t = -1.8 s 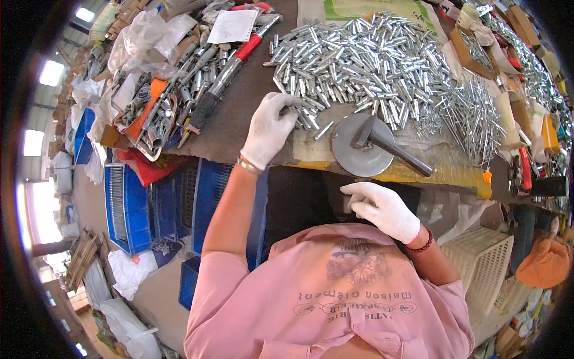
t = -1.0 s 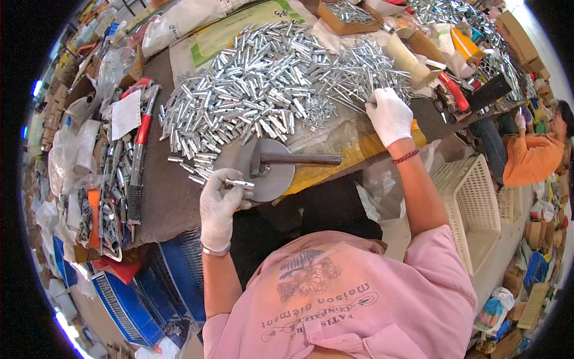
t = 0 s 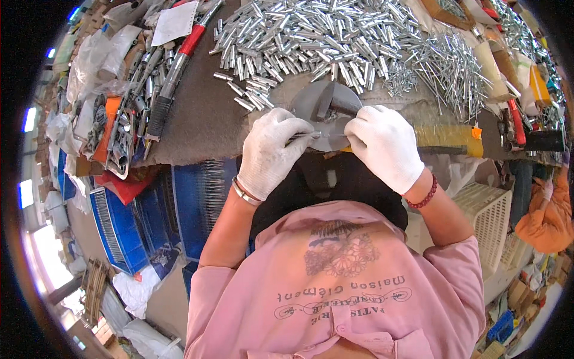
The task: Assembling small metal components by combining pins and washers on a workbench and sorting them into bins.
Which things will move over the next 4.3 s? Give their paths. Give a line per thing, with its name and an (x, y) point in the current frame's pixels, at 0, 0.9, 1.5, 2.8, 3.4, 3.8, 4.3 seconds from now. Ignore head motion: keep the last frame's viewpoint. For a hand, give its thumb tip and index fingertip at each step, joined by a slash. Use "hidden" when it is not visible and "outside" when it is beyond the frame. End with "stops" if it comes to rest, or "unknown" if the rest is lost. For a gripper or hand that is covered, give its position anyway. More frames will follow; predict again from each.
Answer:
dark-handled hammer: (344, 107) (344, 107) (344, 107) (344, 107) (356, 132) (360, 110) (364, 106)
thin metal rod: (339, 136) (328, 133) (340, 132) (323, 132) (336, 132) (343, 132) (328, 159)
left hand: (309, 142)/(306, 136) (306, 141)/(308, 135) (304, 142)/(308, 135) (309, 139)/(309, 134) (311, 141)/(308, 134) (310, 144)/(309, 137) (305, 152)/(299, 126)
right hand: (354, 134)/(357, 137) (345, 138)/(338, 133) (397, 98)/(395, 93) (336, 133)/(331, 124) (367, 148)/(342, 127) (369, 123)/(358, 102) (339, 176)/(339, 170)

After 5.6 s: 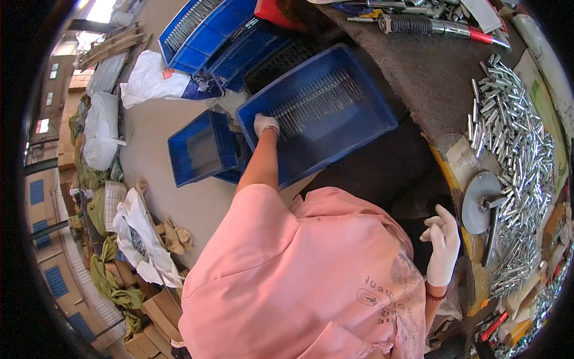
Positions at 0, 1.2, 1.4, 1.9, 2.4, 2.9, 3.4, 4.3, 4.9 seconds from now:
dark-handled hammer: (491, 224) (491, 224) (491, 224) (491, 224) (491, 224) (491, 224) (491, 224) (491, 224) (490, 239)
silver metal socket sleeve: hidden (458, 120) (465, 164) (464, 194) stops
thin metal rod: hidden hidden hidden (476, 230) (467, 214) (468, 218) (470, 221) (467, 221) (465, 222)
left hand: (261, 118)/(258, 117) (451, 121)/(457, 117) (460, 163)/(466, 160) (459, 194)/(463, 190) (455, 192)/(461, 191) (455, 195)/(463, 196) (455, 195)/(463, 198) (455, 194)/(461, 195) (452, 194)/(458, 193)
right hand: (435, 224)/(437, 205) (485, 260)/(488, 259) (496, 258)/(505, 257) (475, 231)/(475, 231) (470, 225)/(472, 228) (482, 230)/(487, 227) (497, 230)/(498, 229) (467, 210)/(469, 210) (473, 253)/(492, 237)

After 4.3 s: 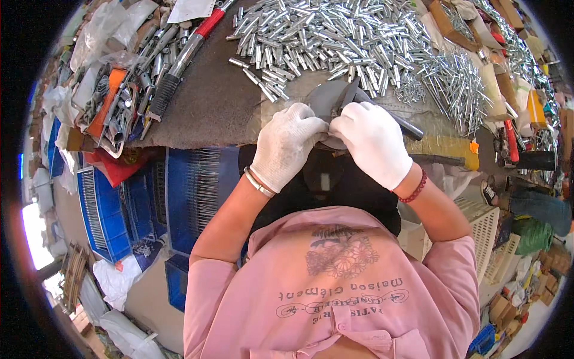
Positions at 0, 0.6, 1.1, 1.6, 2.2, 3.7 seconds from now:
dark-handled hammer: (368, 102) (380, 125) (364, 112) stops
silver metal socket sleeve: (321, 131) (321, 133) (320, 135) (323, 136) (208, 182) hidden
thin metal rod: (355, 138) (355, 140) (352, 137) (333, 165) (230, 198) hidden
left hand: (319, 138)/(321, 132) (317, 141)/(318, 135) (317, 142)/(317, 135) (312, 153)/(308, 123) (216, 189)/(204, 182) (280, 96)/(264, 74)
right hand: (339, 134)/(341, 131) (390, 149)/(380, 122) (374, 133)/(367, 111) (335, 184)/(332, 177) (338, 177)/(323, 154) (333, 188)/(323, 174)

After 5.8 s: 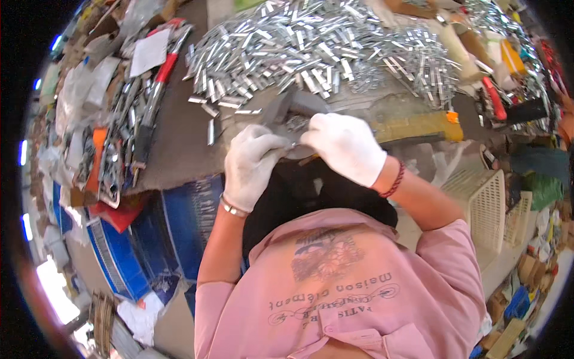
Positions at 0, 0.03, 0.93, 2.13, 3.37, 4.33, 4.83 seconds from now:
silver metal socket sleeve: (287, 146) (286, 147) (284, 147) (288, 146) (291, 138) (294, 148) (207, 202)
thin metal rod: (300, 144) (299, 144) (315, 141) (307, 142) (314, 135) (308, 173) (233, 220)
left hand: (282, 151)/(283, 146) (282, 152)/(283, 147) (285, 152)/(284, 145) (287, 152)/(287, 147) (296, 142)/(293, 139) (290, 165)/(277, 139) (219, 214)/(205, 206)
right hand: (316, 143)/(310, 143) (318, 141)/(312, 140) (387, 88)/(386, 87) (304, 143)/(305, 142) (341, 127)/(334, 116) (315, 188)/(310, 183) (313, 182)/(298, 168)

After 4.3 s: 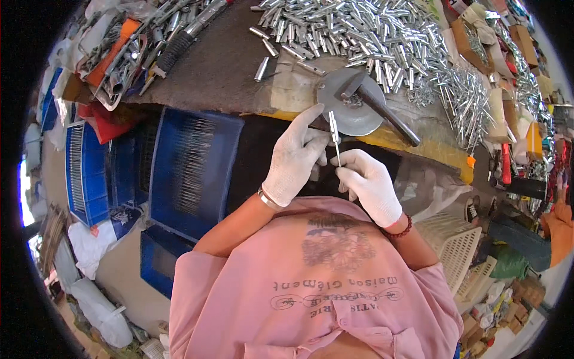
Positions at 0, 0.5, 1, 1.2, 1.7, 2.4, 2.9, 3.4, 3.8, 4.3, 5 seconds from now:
silver metal socket sleeve: (334, 127) (210, 147) hidden hidden hidden hidden hidden hidden hidden hidden hidden
thin metal rod: (338, 155) (230, 175) hidden hidden hidden hidden hidden hidden hidden hidden hidden
silver metal socket sleeve: (261, 69) (261, 69) (261, 69) (261, 69) (261, 69) (261, 69) (256, 70) (329, 111) (334, 115) stops
left hand: (325, 141)/(319, 110) (218, 164)/(204, 151) (172, 210)/(171, 211) (178, 201)/(177, 200) (178, 210)/(177, 208) (258, 75)/(255, 58) (258, 79)/(251, 59) (322, 117)/(326, 108) (324, 124)/(327, 114) stops
right hand: (339, 172)/(333, 166) (336, 167)/(324, 147) (334, 165)/(321, 152) (340, 172)/(330, 159) (328, 184)/(319, 172) (440, 117)/(441, 118) (417, 133)/(413, 124) (373, 131)/(373, 131) (368, 131)/(369, 128) stops

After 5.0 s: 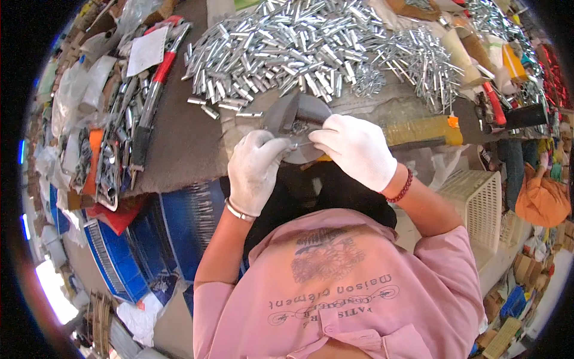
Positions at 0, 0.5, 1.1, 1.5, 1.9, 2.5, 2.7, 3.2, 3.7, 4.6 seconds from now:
dark-handled hammer: (316, 117) (316, 117) (316, 117) (316, 117) (316, 117) (344, 99) (351, 92) (339, 142) (347, 110) (340, 110)
thin metal rod: (307, 144) (320, 140) (322, 138) (312, 141) (308, 138) hidden hidden hidden hidden (312, 165)
left hand: (286, 153)/(287, 146) (287, 151)/(287, 144) (286, 151)/(288, 144) (287, 151)/(289, 145) (285, 150)/(287, 144) (302, 133)/(302, 133) (304, 134)/(305, 133) (291, 148)/(295, 141) (297, 138)/(296, 143) (288, 160)/(276, 133)
right hand: (326, 144)/(325, 141) (377, 101)/(377, 100) (373, 99)/(375, 100) (308, 142)/(308, 140) (304, 141)/(303, 139) (352, 105)/(344, 86) (364, 107)/(353, 84) (350, 155)/(329, 136) (356, 123)/(346, 105) (318, 180)/(313, 177)

